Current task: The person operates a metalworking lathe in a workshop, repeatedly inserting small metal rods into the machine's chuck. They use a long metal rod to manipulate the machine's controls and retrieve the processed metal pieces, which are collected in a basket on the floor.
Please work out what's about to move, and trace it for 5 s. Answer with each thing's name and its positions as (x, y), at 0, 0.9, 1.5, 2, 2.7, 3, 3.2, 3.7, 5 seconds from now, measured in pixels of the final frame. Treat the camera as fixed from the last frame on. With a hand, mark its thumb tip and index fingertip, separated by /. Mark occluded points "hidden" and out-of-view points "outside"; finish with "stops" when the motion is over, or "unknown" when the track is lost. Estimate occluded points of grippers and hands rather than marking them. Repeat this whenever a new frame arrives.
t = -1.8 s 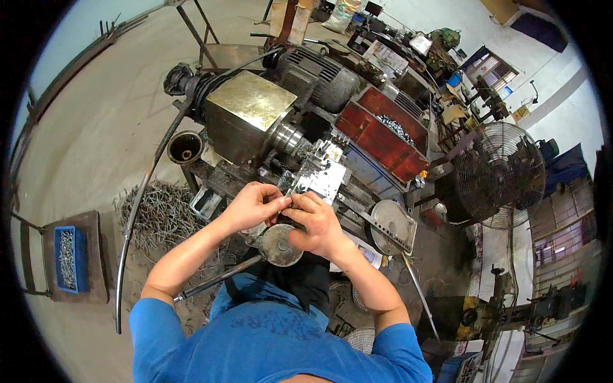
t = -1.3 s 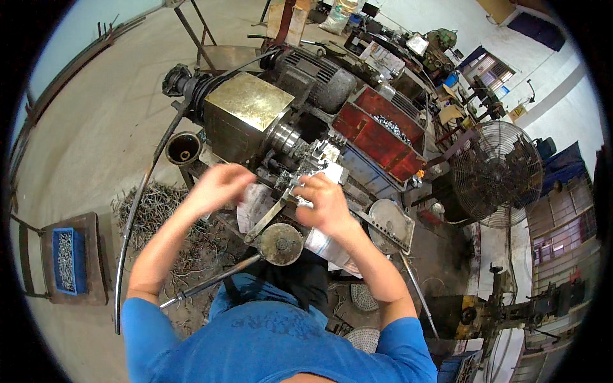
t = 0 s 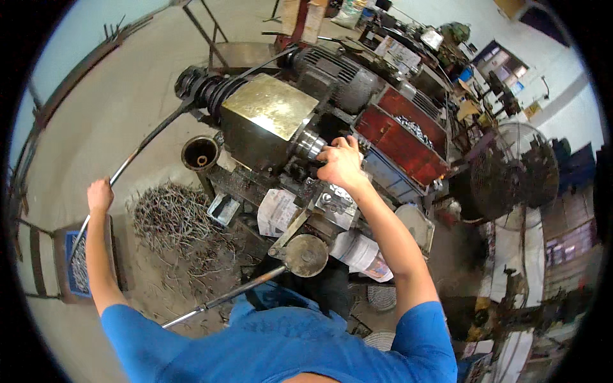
long curved steel collet lever: (125, 166) (150, 170) (150, 170) (150, 170) (150, 170) (150, 170) (150, 170) (150, 170) (166, 183)
steel cross-slide lever with small disc: (227, 297) (227, 297) (239, 283) (239, 281) (238, 292) stops
steel carriage feed lever with large disc: hidden (435, 298) (396, 306) (396, 304) (437, 297) stops
lathe carriage with tool posts: (339, 194) (339, 194) (366, 195) (362, 193) (342, 187) stops
small black switch handle: hidden hidden (227, 208) (227, 208) (214, 200) (216, 200) (220, 202) (206, 200) hidden
small metal rod workpiece: (324, 151) (320, 154) (320, 154) (320, 154) (320, 154) (320, 154) (320, 154) (320, 154) (424, 130)
left hand: (105, 187)/(106, 183) (205, 211)/(201, 197) (245, 286)/(248, 272) (239, 286)/(241, 276) (213, 209)/(204, 199) (217, 204)/(203, 204) (224, 211)/(215, 213) (196, 188)/(193, 178) (166, 205)/(164, 205)
right hand: (324, 170)/(323, 163) (428, 308)/(437, 298) (380, 333)/(382, 333) (378, 333)/(383, 332) (394, 304)/(413, 295) (372, 311)/(378, 304) (376, 304)/(379, 298) (370, 208)/(372, 191) (413, 155)/(421, 129)

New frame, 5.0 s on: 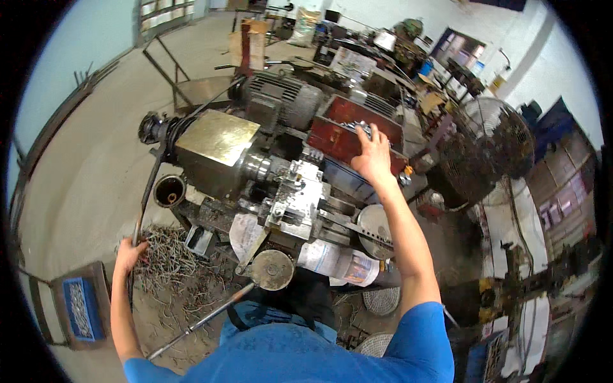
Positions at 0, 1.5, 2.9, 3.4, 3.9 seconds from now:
long curved steel collet lever: (139, 222) (132, 209) (117, 218) stops
small metal rod workpiece: hidden (377, 365) (310, 256) (299, 253) (278, 173)
left hand: (145, 244)/(143, 244) (134, 234)/(135, 233) (305, 257)/(296, 249) (295, 255)/(288, 256) (131, 224)/(132, 214)
right hand: (358, 156)/(360, 129) (377, 364)/(383, 363) (315, 288)/(311, 264) (305, 280)/(295, 261) (281, 192)/(279, 185)

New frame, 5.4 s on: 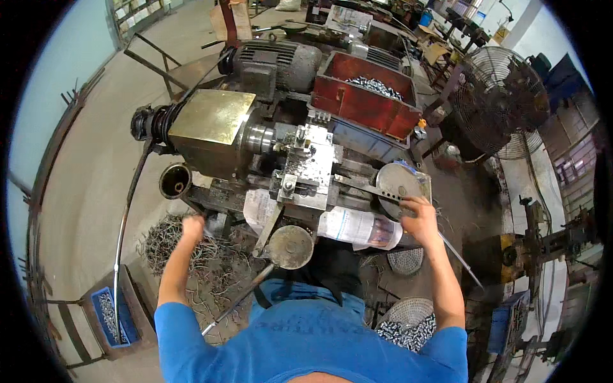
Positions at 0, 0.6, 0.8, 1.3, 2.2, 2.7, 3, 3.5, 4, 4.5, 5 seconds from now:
long curved steel collet lever: (125, 218) (125, 218) (125, 218) (125, 218) (125, 218) (125, 218) (125, 218) (139, 213) (152, 219) (151, 202) (144, 206)
steel carriage feed lever with large disc: (453, 250) (445, 263) (419, 269) (404, 271) (455, 256) stops
small black switch handle: (202, 222) (206, 219) (206, 219) (206, 219) (203, 220) (214, 217) (210, 220) hidden hidden hidden hidden
small metal rod workpiece: (279, 143) (279, 143) (279, 143) (279, 143) (279, 143) (279, 143) (279, 143) (279, 140) (309, 121) hidden hidden
left hand: (200, 231)/(199, 227) (220, 265)/(217, 255) (251, 295)/(249, 280) (247, 288)/(248, 280) (206, 230)/(198, 221) (217, 226)/(208, 225) (214, 231)/(206, 225) (146, 228)/(134, 233) (162, 232)/(158, 236) (156, 226)/(155, 226) (149, 223)/(152, 223)
right hand: (406, 219)/(403, 204) (441, 274)/(449, 268) (415, 299)/(423, 295) (392, 305)/(399, 300) (401, 280)/(413, 265) (389, 278)/(391, 269) (383, 221)/(383, 204) (283, 155)/(285, 149) (312, 139)/(312, 129) (438, 199)/(441, 179) (408, 332)/(410, 331)

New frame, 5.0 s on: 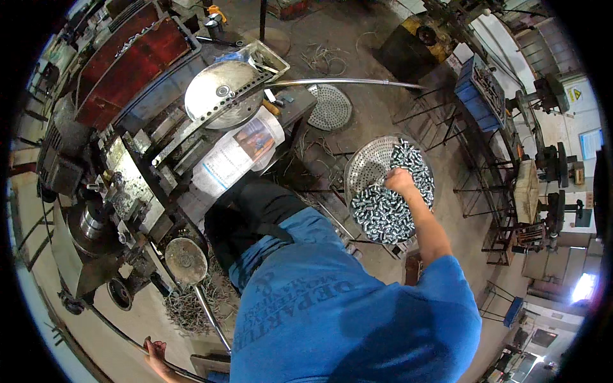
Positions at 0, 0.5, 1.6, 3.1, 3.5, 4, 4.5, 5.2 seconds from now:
long curved steel collet lever: (129, 340) (125, 335) (135, 370) (136, 349) (132, 357) (138, 350) stops
steel carriage feed lever with large disc: (350, 81) (350, 81) (350, 81) (350, 81) (350, 81) (350, 81) (357, 87) (311, 144)
lathe carriage with tool posts: (133, 191) (133, 191) (133, 191) (133, 191) (133, 191) (133, 191) (133, 191) (117, 202)
small metal rod workpiece: hidden (388, 184) (151, 252) (102, 197) (95, 208) stops
left hand: (146, 340)/(148, 336) (144, 338)/(146, 334) (150, 246)/(161, 244) (162, 374)/(162, 374) (141, 363)/(136, 362) (155, 291)/(153, 291) (177, 300)/(173, 298) (219, 303)/(215, 299)
right hand: (388, 181)/(389, 177) (389, 185)/(391, 178) (188, 257)/(162, 257) (116, 200)/(112, 196) (121, 214)/(104, 213) (292, 105)/(279, 94) (359, 96)/(359, 85) (335, 182)/(338, 169)

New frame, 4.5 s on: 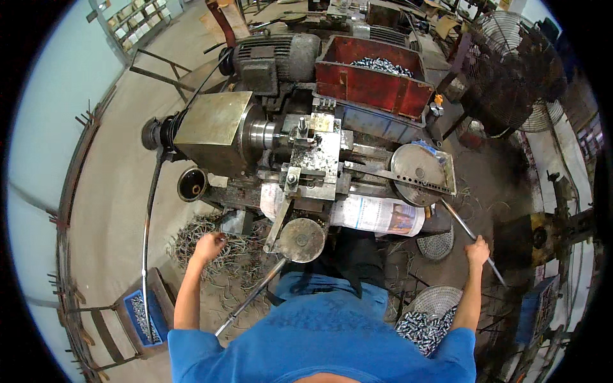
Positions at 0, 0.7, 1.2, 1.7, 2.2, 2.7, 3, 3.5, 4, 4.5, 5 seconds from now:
long curved steel collet lever: (147, 225) (147, 225) (147, 225) (147, 225) (147, 225) (147, 225) (158, 230) (164, 208) (169, 195) stops
steel cross-slide lever with small disc: (251, 297) (255, 285) (255, 289) stops
steel carriage feed lever with large disc: (475, 240) (426, 253) (476, 238) stops
small metal rod workpiece: (281, 135) (281, 135) (281, 135) (281, 135) (281, 135) (277, 135) (275, 136) (301, 104) hidden hidden hidden
round perforated basket of metal pieces: (431, 319) (431, 319) (431, 319) (431, 319) (431, 319) (431, 319) (431, 319) (431, 319) (431, 319) (431, 319) (451, 324)
left hand: (224, 245)/(221, 239) (265, 284)/(265, 278) (275, 288)/(274, 280) (227, 223)/(218, 219) (232, 227)/(224, 224) (140, 215)/(135, 213) (168, 242)/(160, 252) (173, 244)/(169, 248) (176, 227)/(178, 230) (176, 220)/(178, 224) (175, 220)/(176, 224)
right hand: (471, 247)/(477, 240) (416, 289)/(424, 283) (476, 243)/(488, 231) (412, 270)/(419, 256) (413, 242)/(414, 227) (290, 154)/(288, 144) (284, 154)/(286, 148) (300, 130)/(302, 120) (430, 201)/(437, 179) (448, 311)/(449, 314) (451, 338)/(459, 339)

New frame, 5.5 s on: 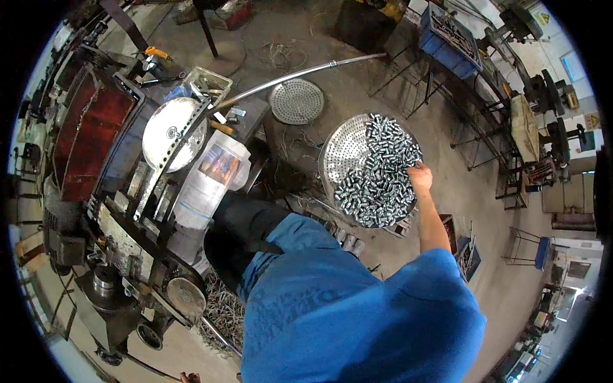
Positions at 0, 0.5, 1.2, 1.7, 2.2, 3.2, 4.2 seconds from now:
small metal rod workpiece: hidden hidden hidden hidden (363, 142) (163, 272) (129, 283)
left hand: (173, 360)/(178, 359) (175, 362)/(179, 363) (178, 368)/(182, 369) (181, 371)/(185, 371) (182, 373)/(185, 374) (161, 290)/(160, 283) (142, 340)/(145, 334)
right hand: (410, 170)/(418, 163) (393, 208)/(404, 201) (363, 152)/(364, 152) (373, 153)/(376, 150) (361, 145)/(364, 138) (195, 279)/(170, 279) (143, 285)/(134, 289)

